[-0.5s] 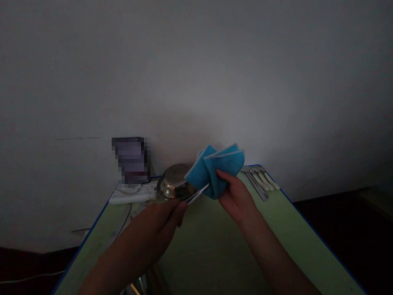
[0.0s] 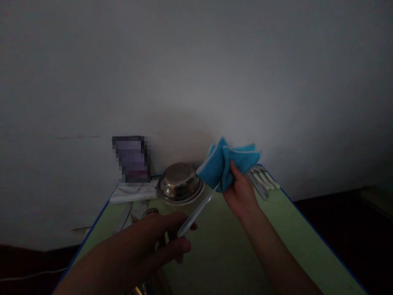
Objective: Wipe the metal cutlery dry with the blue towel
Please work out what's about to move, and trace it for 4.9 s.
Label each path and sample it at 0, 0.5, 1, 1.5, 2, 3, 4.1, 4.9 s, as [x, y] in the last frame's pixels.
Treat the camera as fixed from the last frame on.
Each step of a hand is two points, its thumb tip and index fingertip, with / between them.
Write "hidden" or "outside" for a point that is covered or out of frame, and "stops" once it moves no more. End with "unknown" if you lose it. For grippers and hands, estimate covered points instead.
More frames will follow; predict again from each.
metal spoon: [212, 195] [217, 193] [201, 198] [215, 177] [220, 175] [215, 195] [203, 187] [200, 188]
blue towel: [226, 164] [230, 164] [210, 174] [206, 178] [210, 174] [222, 170] [219, 168] [215, 168]
left hand: [186, 242]/[193, 231] [180, 245]/[184, 247] [194, 220]/[192, 241] [200, 215]/[194, 237] [200, 208]/[189, 226] [206, 227]/[192, 252] [191, 202]/[191, 217] [189, 203]/[188, 218]
right hand: [229, 161]/[229, 156] [242, 158]/[233, 155] [219, 168]/[211, 170] [217, 170]/[207, 173] [220, 168]/[208, 170] [229, 166]/[224, 164] [219, 167]/[219, 159] [231, 164]/[223, 156]

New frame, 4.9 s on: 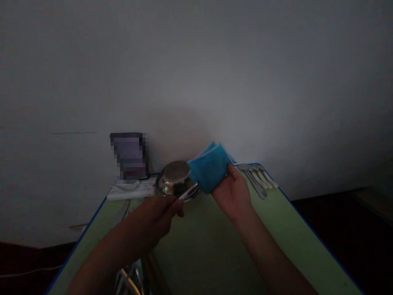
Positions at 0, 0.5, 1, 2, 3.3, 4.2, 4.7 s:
metal spoon: [195, 188] [196, 188] [195, 190] [185, 204] [175, 205] [210, 210] [195, 211]
blue towel: [211, 167] [210, 168] [215, 170] [214, 181] [214, 193] [223, 162] [203, 169]
left hand: [183, 202]/[183, 217] [184, 203]/[184, 217] [173, 207]/[176, 213] [178, 217]/[177, 232] unknown
right hand: [227, 164]/[219, 155] [217, 166]/[214, 159] [219, 164]/[214, 164] [220, 177]/[214, 171] [218, 184]/[213, 189] [230, 154]/[222, 152] [212, 162]/[204, 159]

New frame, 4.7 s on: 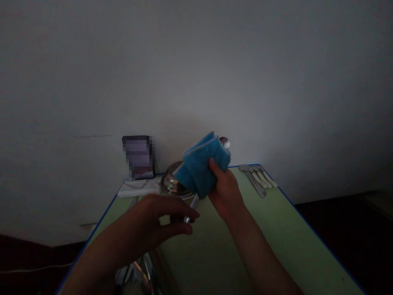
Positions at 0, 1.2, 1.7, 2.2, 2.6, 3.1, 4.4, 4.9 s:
metal spoon: [196, 199] [189, 192] [199, 183] [195, 183] [196, 179] [194, 157] [179, 192] [193, 196]
blue towel: [204, 165] [203, 168] [225, 159] [215, 163] [198, 171] [196, 181] [228, 206] [232, 205]
left hand: [194, 230]/[199, 223] [179, 210]/[167, 227] [163, 217]/[155, 230] [168, 213]/[161, 227] [181, 212]/[171, 229] [172, 189]/[168, 197] [159, 204]/[160, 176] [168, 210]/[175, 181]
right hand: [211, 158]/[205, 156] [212, 161]/[206, 159] [230, 155]/[228, 153] [221, 159]/[215, 160] [205, 165]/[199, 166] [197, 175]/[193, 179] [226, 201]/[229, 205] [229, 200]/[233, 202]

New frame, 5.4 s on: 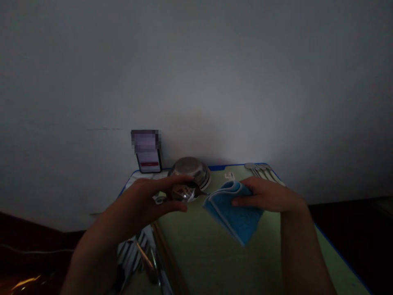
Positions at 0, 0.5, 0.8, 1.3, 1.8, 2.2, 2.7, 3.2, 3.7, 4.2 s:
metal spoon: [203, 193] [205, 189] [205, 189] [205, 188] [206, 190] [201, 191] [202, 191] [200, 193] [224, 188] [222, 168]
blue towel: [235, 210] [233, 207] [233, 210] [231, 209] [231, 220] [225, 218] [222, 214] [218, 214] [215, 198] [218, 157]
left hand: [186, 205]/[193, 176] [185, 192]/[188, 170] [187, 192]/[189, 170] [186, 193]/[189, 171] [186, 194]/[191, 173] [194, 202]/[197, 179] [191, 198]/[196, 181] [195, 200]/[204, 186] [192, 181]/[194, 176] [202, 199]/[202, 206]
right hand: [231, 205]/[238, 207] [228, 191]/[233, 201] [225, 195]/[231, 203] [227, 182]/[226, 193] [222, 202]/[222, 206] [217, 199]/[218, 204] [215, 197]/[220, 202] [212, 197]/[215, 201] [215, 182]/[211, 183] [233, 151]/[229, 150]

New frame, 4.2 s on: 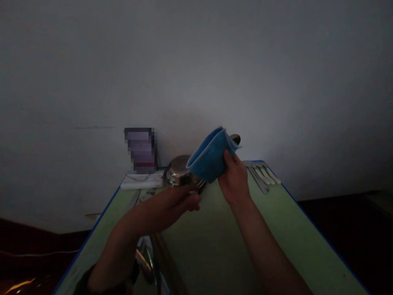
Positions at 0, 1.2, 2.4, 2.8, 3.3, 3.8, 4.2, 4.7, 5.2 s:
metal spoon: [216, 166] [190, 185] [207, 160] [198, 169] [192, 175] [193, 174] [195, 174] [198, 176] [211, 177]
blue towel: [212, 155] [216, 195] [204, 163] [224, 157] [215, 162] [219, 159] [217, 163] [225, 156] [236, 154]
left hand: [197, 197]/[197, 205] [172, 188]/[163, 200] [187, 177]/[191, 184] [185, 180]/[182, 193] [186, 183]/[183, 196] [186, 183]/[185, 195] [185, 183]/[183, 194] [189, 186]/[188, 195] [181, 207]/[184, 212]
right hand: [227, 149]/[223, 147] [217, 184]/[206, 180] [219, 157]/[208, 158] [239, 149]/[230, 149] [223, 153]/[220, 151] [227, 150]/[221, 150] [219, 155]/[226, 148] [236, 149]/[230, 147] [244, 146]/[239, 145]

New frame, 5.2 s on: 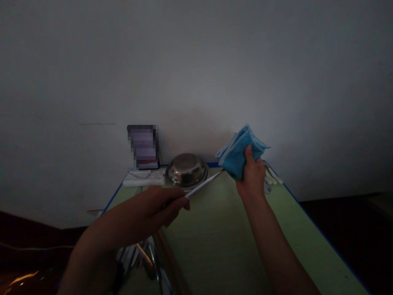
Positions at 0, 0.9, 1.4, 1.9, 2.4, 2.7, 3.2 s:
metal spoon: [216, 175] [220, 168] [221, 161] [217, 164] [216, 184] [195, 172] [200, 185]
blue towel: [241, 152] [221, 159] [214, 161] [208, 165] [227, 158] [219, 161] [222, 170]
left hand: [186, 204]/[189, 210] [202, 204]/[198, 214] [201, 198]/[199, 208] [209, 197]/[199, 214] [206, 215]/[189, 231] [188, 186]/[187, 194] [187, 191]/[181, 207]
right hand: [250, 145]/[244, 143] [234, 148]/[224, 146] [226, 151]/[217, 153] [220, 153]/[210, 155] [234, 150]/[229, 148] [223, 152]/[224, 148] [223, 161]/[219, 153]

